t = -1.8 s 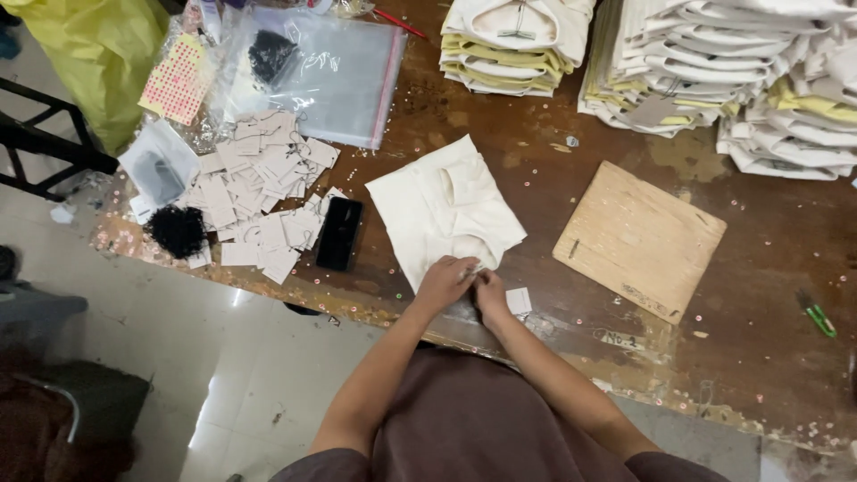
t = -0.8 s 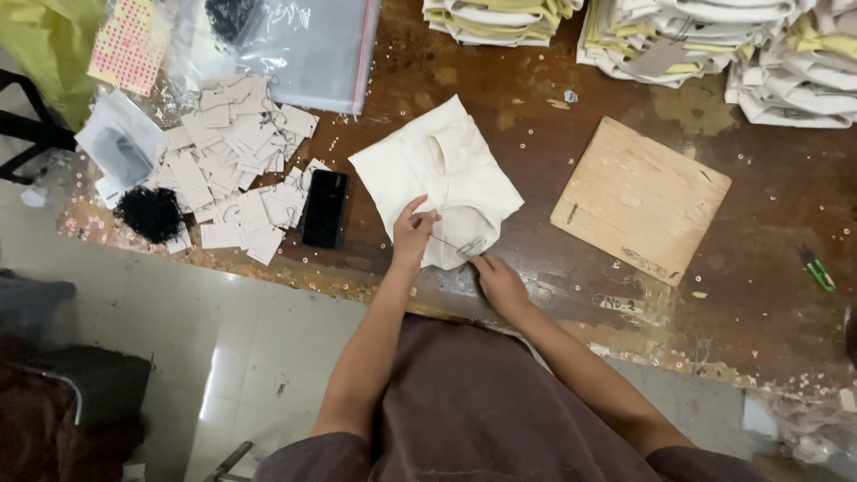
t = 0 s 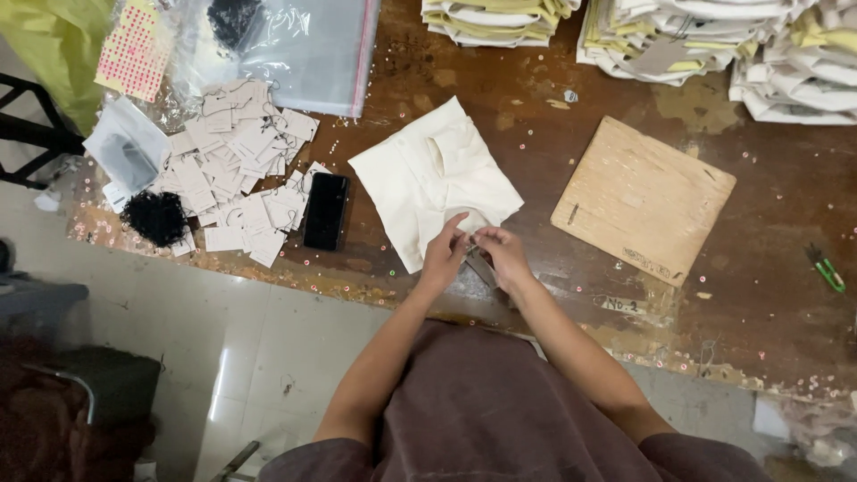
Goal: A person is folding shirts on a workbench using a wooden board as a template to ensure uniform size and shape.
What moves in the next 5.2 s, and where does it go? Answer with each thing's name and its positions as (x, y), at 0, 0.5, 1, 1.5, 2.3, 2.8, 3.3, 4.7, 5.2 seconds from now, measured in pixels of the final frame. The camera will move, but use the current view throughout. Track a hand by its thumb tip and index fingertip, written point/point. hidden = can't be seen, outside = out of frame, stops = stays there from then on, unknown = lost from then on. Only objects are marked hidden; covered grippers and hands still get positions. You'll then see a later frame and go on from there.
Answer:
cream shirt (first): (435, 181) (434, 183) (434, 186) (436, 185) (435, 184) (436, 187) (434, 182) outside outside
paper hang tag with string (first): (482, 268) (481, 270) (477, 259) (477, 258) (477, 258) (478, 263) (453, 287) hidden hidden
left hand: (463, 239)/(465, 216) (465, 238)/(467, 217) (464, 239)/(469, 220) (468, 236)/(473, 223) (465, 237)/(472, 221) (466, 238)/(470, 220) (422, 235)/(405, 228) (453, 10)/outside outside
right hand: (476, 238)/(476, 233) (476, 238)/(474, 235) (477, 239)/(473, 236) (476, 239)/(472, 236) (476, 236)/(473, 233) (475, 238)/(474, 235) (457, 287)/(473, 273) (564, 97)/(570, 89) outside

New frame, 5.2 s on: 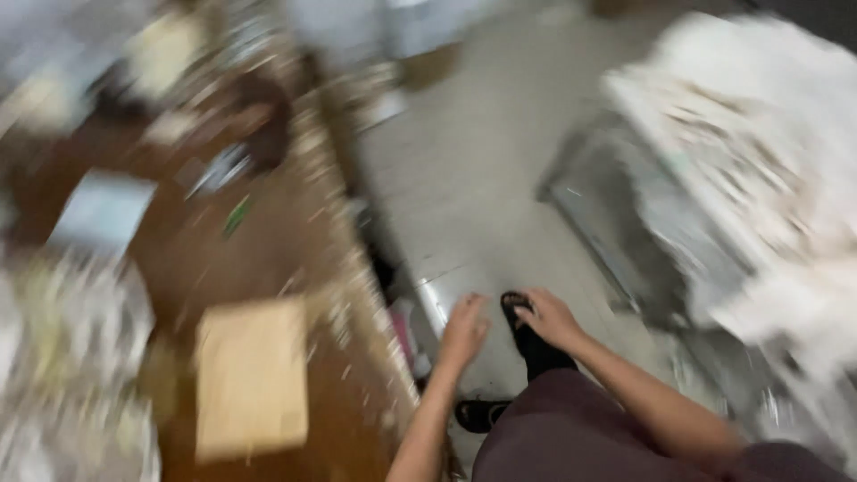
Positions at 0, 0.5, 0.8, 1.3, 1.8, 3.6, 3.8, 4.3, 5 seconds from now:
cream shirt (second): (763, 134) (763, 134) (766, 142) (513, 308) (372, 304) (316, 450) (306, 431) (306, 431) (293, 437)
wooden folding board: (252, 379) (252, 379) (252, 379) (252, 379) (252, 379) (163, 399) outside outside outside
left hand: (487, 320)/(487, 301) (710, 115)/(732, 92) (689, 102)/(690, 103) (455, 316)/(453, 330) outside outside outside outside outside
right hand: (514, 313)/(516, 297) (796, 227)/(837, 215) (837, 226)/(829, 225) (621, 293)/(622, 297) (250, 384)/(222, 400) (101, 375)/(104, 373) outside (390, 323)/(397, 306) (314, 388)/(298, 368)

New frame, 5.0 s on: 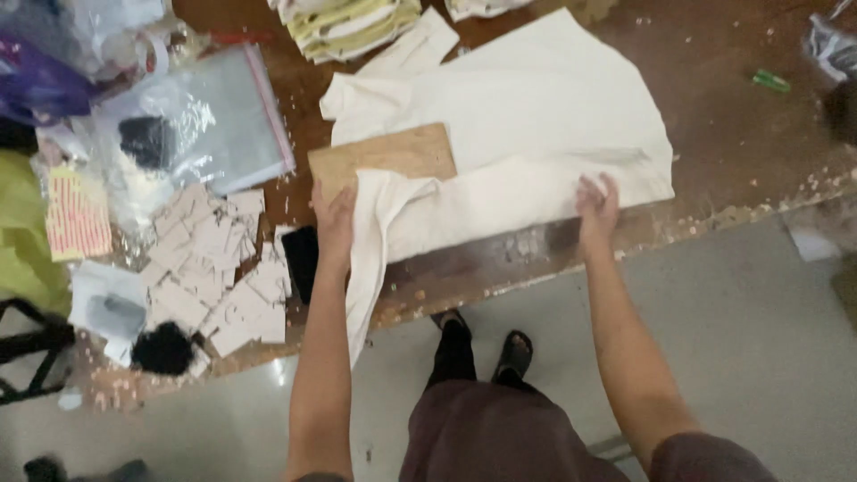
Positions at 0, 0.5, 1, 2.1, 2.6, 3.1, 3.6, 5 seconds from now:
cream shirt (second): (502, 154) (506, 145) (500, 142) (506, 177) (490, 168) (498, 170) (489, 179) (431, 185)
left hand: (351, 189)/(318, 178) (399, 277)/(392, 290) (397, 211)/(382, 185) (383, 193)/(368, 174) (400, 225)/(404, 217) (380, 211)/(368, 194) (511, 161)/(489, 146) (506, 201)/(467, 193)
right hand: (583, 193)/(604, 175) (428, 329)/(410, 286) (575, 97)/(557, 111) (391, 97)/(421, 102) (480, 277)/(484, 273) (392, 153)/(386, 130) (661, 89)/(669, 74) (460, 168)/(442, 176)

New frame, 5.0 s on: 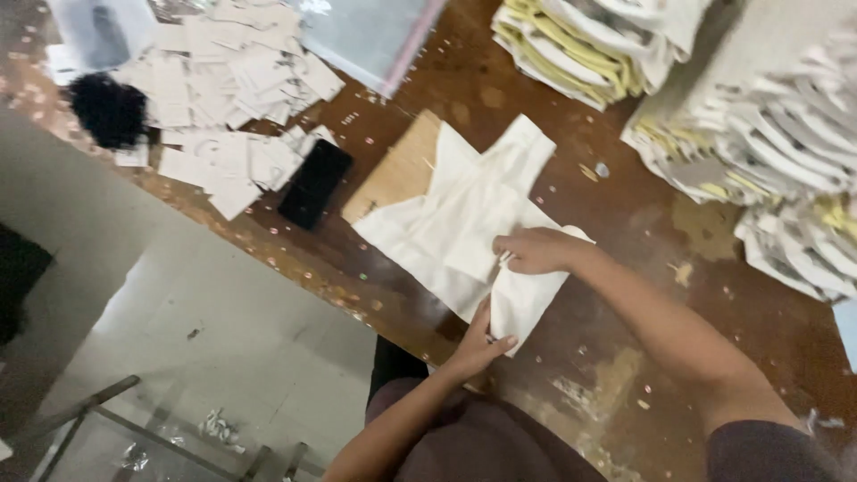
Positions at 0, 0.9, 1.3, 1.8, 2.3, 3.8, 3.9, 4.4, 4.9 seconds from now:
cream shirt (second): (471, 234) (467, 242) (439, 256) (427, 230) (428, 233) (439, 192) stops
wooden folding board: (402, 174) (509, 284) (495, 318) (474, 290) (614, 309) (609, 300) stops
paper hang tag with string (second): hidden hidden hidden hidden hidden (380, 206) (362, 219) (519, 197) (490, 321)
left hand: (520, 334)/(495, 284) (402, 301)/(388, 307) (412, 327)/(389, 316) (393, 300)/(387, 295) (391, 280)/(383, 279) (379, 184)/(379, 188) (357, 171)/(357, 174) (376, 187)/(364, 169) (447, 270)/(448, 266)
right hand: (513, 264)/(492, 249) (535, 185)/(529, 160) (528, 275)/(531, 253) (488, 299)/(491, 291) (522, 276)/(549, 261) (393, 204)/(387, 206) (377, 198)/(372, 200) (507, 198)/(505, 213) (446, 275)/(440, 278)

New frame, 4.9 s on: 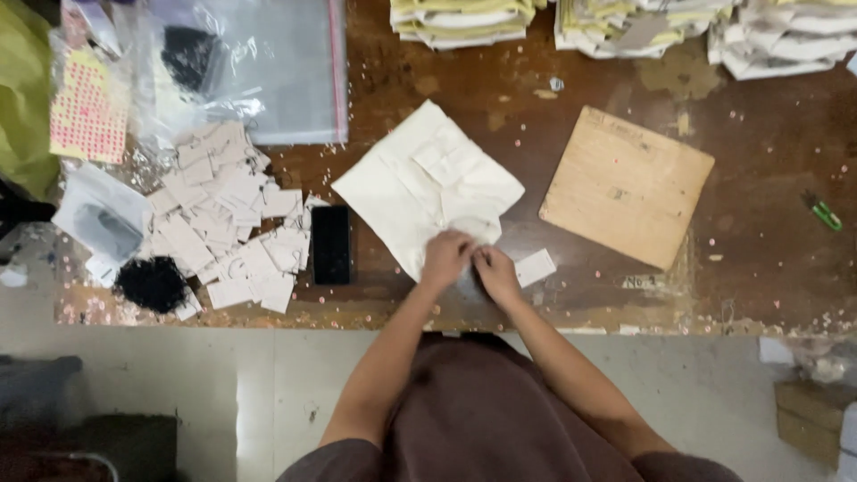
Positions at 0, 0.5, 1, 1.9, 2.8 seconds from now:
paper hang tag with string (second): (534, 268) (520, 273) (503, 275) (493, 276) (486, 275)
left hand: (474, 248)/(473, 244) (468, 245)/(473, 244) (458, 239)/(454, 222) (486, 255)/(484, 229) (479, 254)/(481, 230)
right hand: (475, 252)/(472, 258) (477, 262)/(475, 254) (497, 269)/(495, 266) (494, 247)/(492, 249) (490, 247)/(487, 250)

